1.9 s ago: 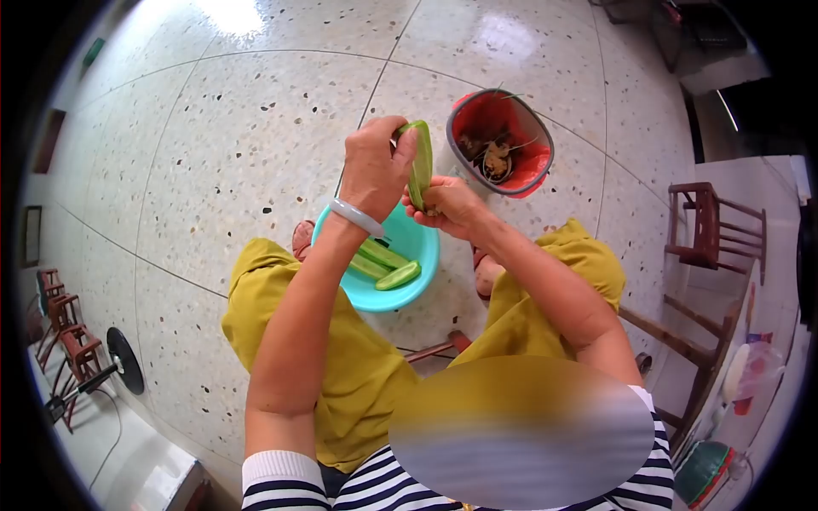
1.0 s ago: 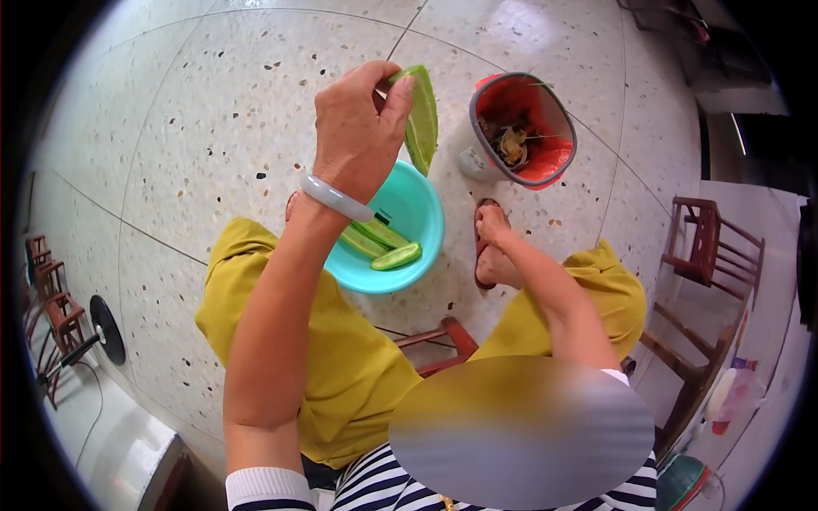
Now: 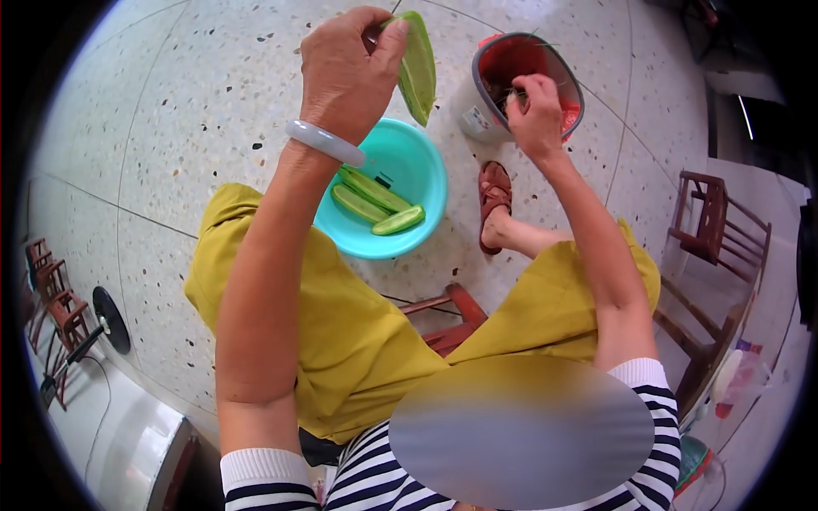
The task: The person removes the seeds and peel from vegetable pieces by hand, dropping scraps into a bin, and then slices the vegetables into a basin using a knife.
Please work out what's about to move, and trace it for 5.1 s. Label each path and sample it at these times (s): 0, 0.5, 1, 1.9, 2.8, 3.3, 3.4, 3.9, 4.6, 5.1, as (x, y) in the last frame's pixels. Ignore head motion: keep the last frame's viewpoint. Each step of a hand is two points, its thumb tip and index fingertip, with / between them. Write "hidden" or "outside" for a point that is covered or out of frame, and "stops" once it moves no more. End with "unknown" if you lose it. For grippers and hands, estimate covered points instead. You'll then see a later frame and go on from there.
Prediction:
hollowed green cucumber half: (417, 66) (417, 71) (415, 62) (479, 89) (421, 116) (420, 125) (422, 127) (417, 139) (449, 120) (427, 115)
steel kitchen cleaver: hidden hidden hidden hidden (663, 443) (663, 443) (663, 443) (663, 443) (674, 445) (721, 428)
left hand: (403, 23)/(392, 18) (408, 29)/(400, 34) (407, 29)/(394, 22) (445, 29)/(456, 40) (409, 82)/(411, 65) (402, 98)/(409, 87) (405, 101)/(411, 92) (400, 111)/(407, 101) (410, 108)/(415, 109) (396, 168)/(436, 132)
right hand: (516, 96)/(517, 83) (453, 278)/(454, 274) (445, 269)/(444, 266) (489, 54)/(469, 70) (578, 95)/(570, 79) (603, 84)/(597, 85) (622, 109)/(612, 111) (710, 162)/(720, 139) (663, 467)/(675, 461) (693, 436)/(698, 434)

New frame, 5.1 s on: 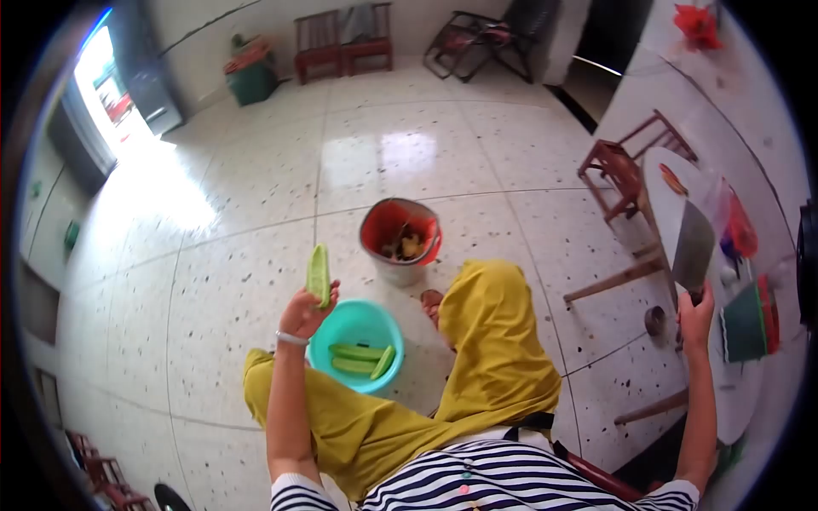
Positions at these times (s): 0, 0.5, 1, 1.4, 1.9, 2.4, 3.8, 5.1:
hollowed green cucumber half: (318, 276) (276, 302) (265, 292) (269, 280) (264, 280) (264, 277) (254, 279) (269, 286)
steel kitchen cleaver: (693, 253) (360, 319) (349, 326) (311, 336) (278, 313) (290, 317) (289, 308) (324, 344)
left hand: (316, 299)/(328, 281) (283, 300)/(288, 298) (278, 287)/(275, 288) (281, 278)/(278, 280) (275, 278)/(272, 280) (274, 275)/(273, 278) (267, 274)/(266, 278) (260, 275)/(274, 276)
right hand: (682, 293)/(687, 285) (384, 329)/(388, 330) (389, 342)/(390, 337) (368, 373)/(361, 362) (348, 328)/(351, 326) (348, 368)/(347, 358) (347, 327)/(347, 326) (380, 355)/(377, 350)

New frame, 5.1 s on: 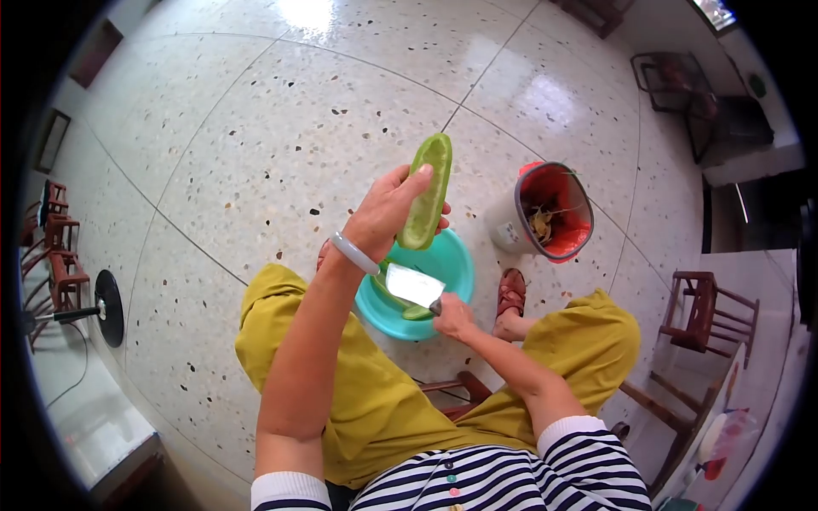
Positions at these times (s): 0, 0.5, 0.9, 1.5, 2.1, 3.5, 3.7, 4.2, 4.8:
hollowed green cucumber half: (426, 190) (425, 182) (411, 179) (433, 250) (419, 337) (394, 313) (394, 313) (395, 296) (401, 306)
steel kitchen cleaver: (418, 289) (464, 264) (468, 199) (592, 258) (519, 372) (477, 318) (474, 314) (478, 293) (487, 307)
turquoise plastic basin: (414, 281) (412, 280) (416, 252) (422, 254) stops
left hand: (427, 167)/(439, 179) (413, 151)/(433, 168) (407, 146)/(424, 164) (438, 228)/(443, 240) (434, 300)/(435, 298) (413, 282)/(410, 270) (413, 282)/(410, 274) (412, 271)/(411, 274) (415, 273)/(417, 279)
right hand: (440, 311)/(440, 301) (463, 292)/(470, 289) (468, 227)/(476, 228) (514, 238)/(516, 236) (470, 312)/(469, 292) (447, 289)/(447, 278) (448, 288)/(446, 276) (456, 284)/(450, 280) (453, 286)/(452, 281)

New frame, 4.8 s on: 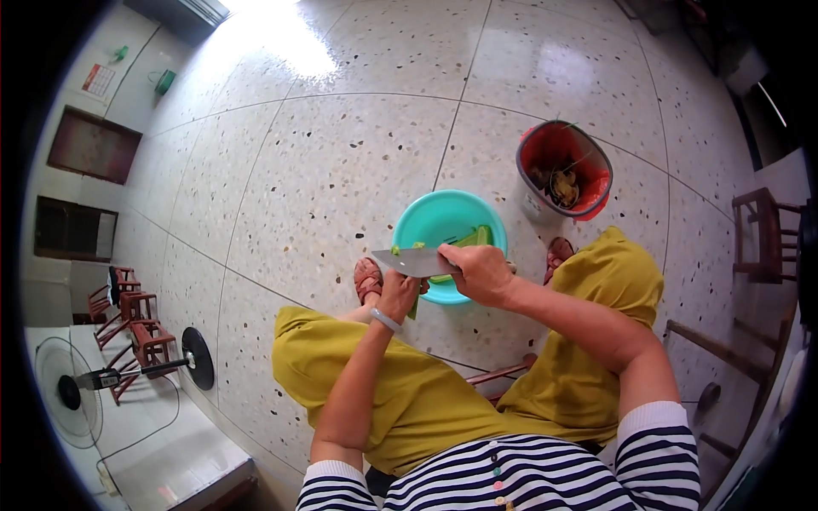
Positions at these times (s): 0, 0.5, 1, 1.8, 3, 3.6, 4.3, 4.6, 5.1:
steel kitchen cleaver: (419, 262) (423, 262) (448, 246) (426, 264) (424, 266) (439, 260) (449, 251) (425, 269) (428, 267)
right hand: (452, 263)/(448, 258) (454, 262)/(454, 258) (475, 260)/(473, 259) (455, 265)/(453, 261) (451, 268)/(448, 261) (467, 267)/(466, 267) (476, 262)/(472, 262) (457, 270)/(455, 266) (459, 269)/(460, 268)

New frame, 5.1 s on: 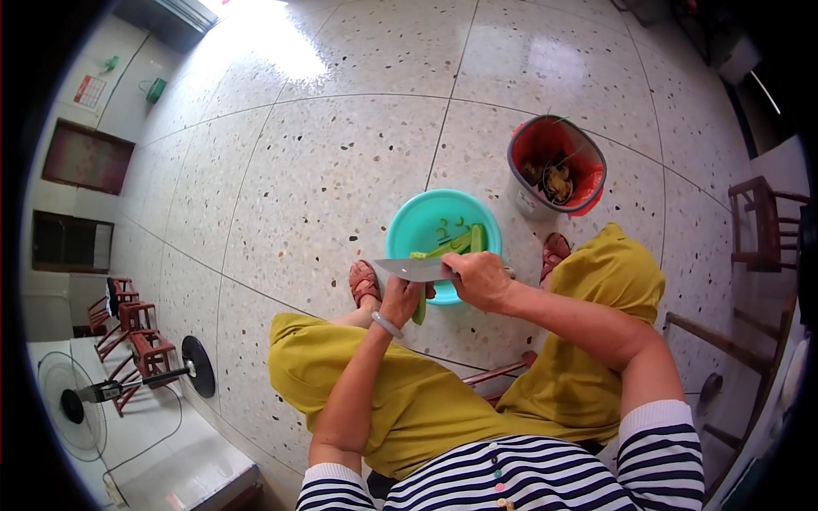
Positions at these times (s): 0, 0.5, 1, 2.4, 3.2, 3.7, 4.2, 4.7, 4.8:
steel kitchen cleaver: (421, 270) (451, 253) (437, 252) (434, 265) (420, 274) (426, 272) (441, 266) (441, 248) (433, 252)
left hand: (424, 270)/(429, 275) (426, 264)/(432, 270) (418, 260)/(428, 260) (431, 271)/(430, 274) (428, 269)/(431, 272) (435, 277)/(433, 278) stops
right hand: (452, 271)/(453, 270) (481, 266)/(481, 269) (463, 261)/(464, 260) (467, 270)/(466, 269) (453, 277)/(450, 273) (454, 274)/(455, 273) (478, 272)/(474, 272) (468, 262)/(469, 264) (462, 264)/(462, 263)

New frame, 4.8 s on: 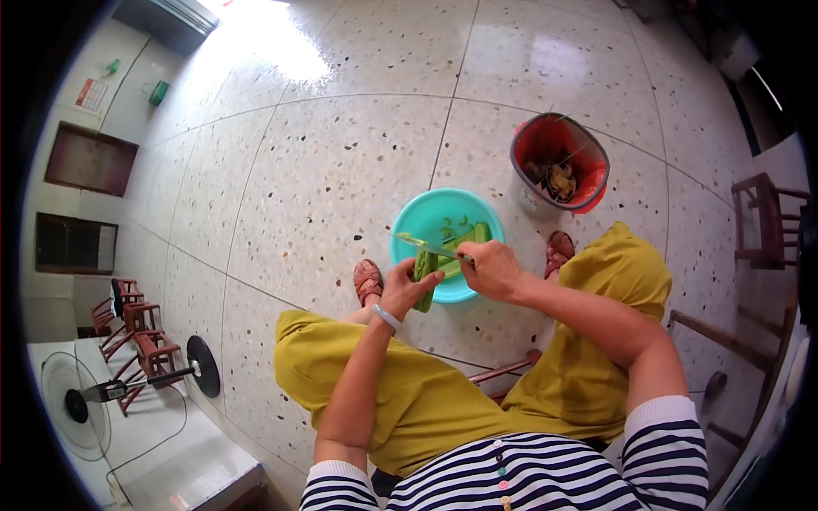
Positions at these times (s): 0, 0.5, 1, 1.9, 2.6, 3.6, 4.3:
steel kitchen cleaver: (436, 249) (428, 268) (426, 266) (432, 257) (428, 267) (427, 269) (438, 261)

